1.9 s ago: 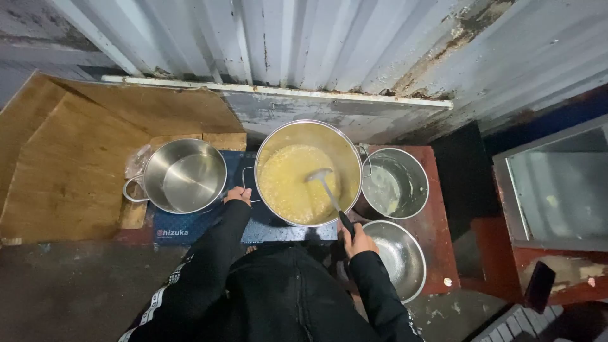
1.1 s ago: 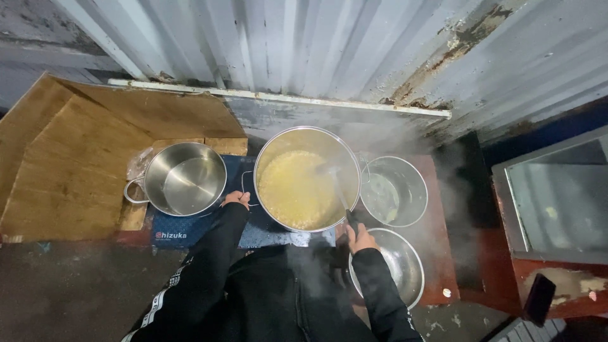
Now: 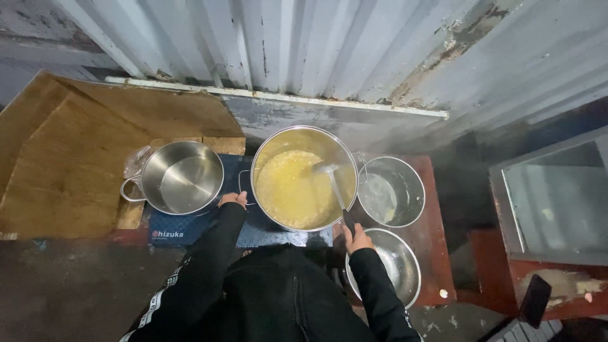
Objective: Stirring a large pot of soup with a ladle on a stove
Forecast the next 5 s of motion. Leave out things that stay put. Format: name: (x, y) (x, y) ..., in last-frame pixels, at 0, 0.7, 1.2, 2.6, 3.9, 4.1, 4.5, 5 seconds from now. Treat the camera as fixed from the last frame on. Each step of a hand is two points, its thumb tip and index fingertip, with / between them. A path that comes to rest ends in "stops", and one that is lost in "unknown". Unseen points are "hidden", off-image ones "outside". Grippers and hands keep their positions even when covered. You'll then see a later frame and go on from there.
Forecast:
metal ladle with black handle: (338, 194) (334, 221) (361, 230) (327, 234) (296, 189) (285, 207) (326, 208) (304, 224)
left hand: (245, 190)/(246, 200) (254, 215)/(249, 221) (255, 263)/(255, 262) (239, 230)/(237, 238) (248, 213)/(246, 214) (247, 213)/(245, 215) (245, 214)/(244, 216) (242, 217)/(240, 221)
right hand: (343, 225)/(351, 230) (339, 254)/(345, 256) (361, 265)/(362, 274) (332, 255)/(341, 261) (297, 197)/(313, 205) (294, 217)/(314, 222) (317, 213)/(332, 214) (314, 236)/(326, 237)

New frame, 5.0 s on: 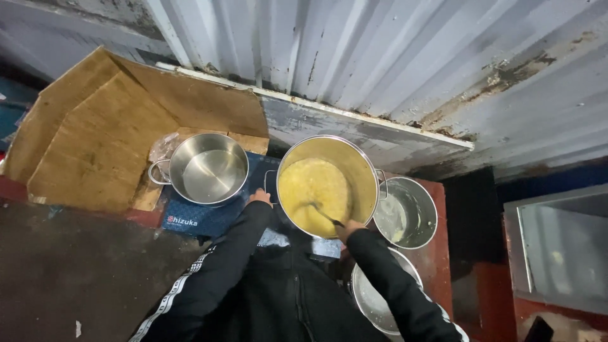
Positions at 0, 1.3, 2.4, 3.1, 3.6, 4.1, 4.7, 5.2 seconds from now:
metal ladle with black handle: (323, 214) (306, 186) (309, 211) (309, 190) (335, 187) (341, 205) (345, 198) (354, 215)
right hand: (332, 226)/(342, 230) (316, 200)/(326, 207) (313, 219)/(329, 227) (317, 207)/(329, 216) (332, 189)/(340, 199) (346, 219)/(355, 225) (356, 223)/(360, 240) (361, 252)/(356, 264)

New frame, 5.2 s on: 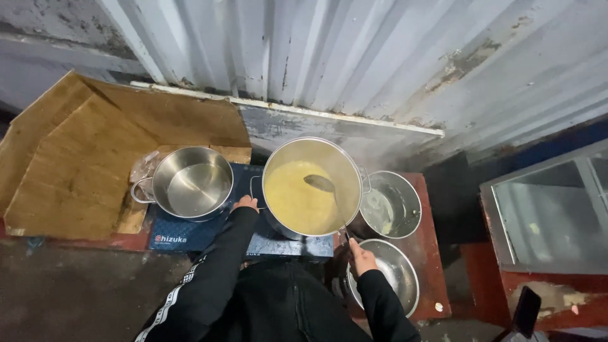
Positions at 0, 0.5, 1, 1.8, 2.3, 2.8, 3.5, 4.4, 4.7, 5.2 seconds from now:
right hand: (349, 241)/(346, 254) (341, 240)/(343, 253) (345, 245)/(343, 259) (356, 235)/(355, 256) (352, 242)/(351, 255) (353, 245)/(352, 256) (355, 249)/(358, 264) (346, 234)/(352, 241) stops

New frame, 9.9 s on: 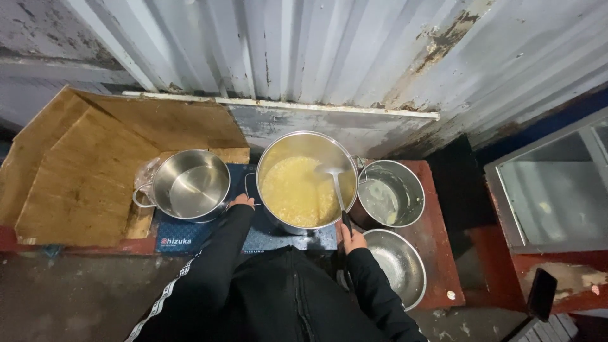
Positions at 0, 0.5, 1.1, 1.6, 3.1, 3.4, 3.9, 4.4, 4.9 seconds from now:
left hand: (254, 196)/(249, 200) (254, 197)/(249, 200) (253, 197)/(249, 200) (253, 198)/(249, 199) (254, 198)/(248, 200) (253, 198)/(248, 201) (253, 197)/(249, 200) (254, 197)/(249, 200) (256, 210)/(246, 198)

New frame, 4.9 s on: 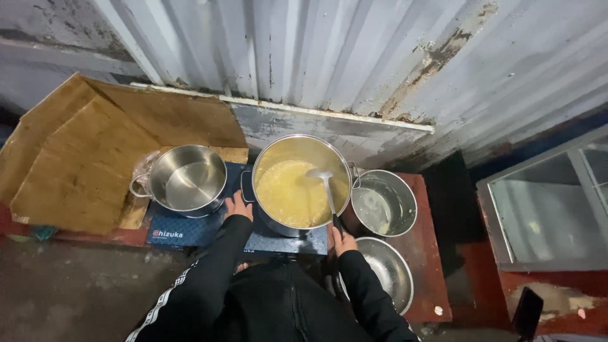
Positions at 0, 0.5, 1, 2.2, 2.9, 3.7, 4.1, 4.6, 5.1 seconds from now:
left hand: (249, 204)/(240, 192) (257, 221)/(252, 201) (258, 220)/(256, 194) (254, 204)/(251, 200) (242, 195)/(235, 180) stops

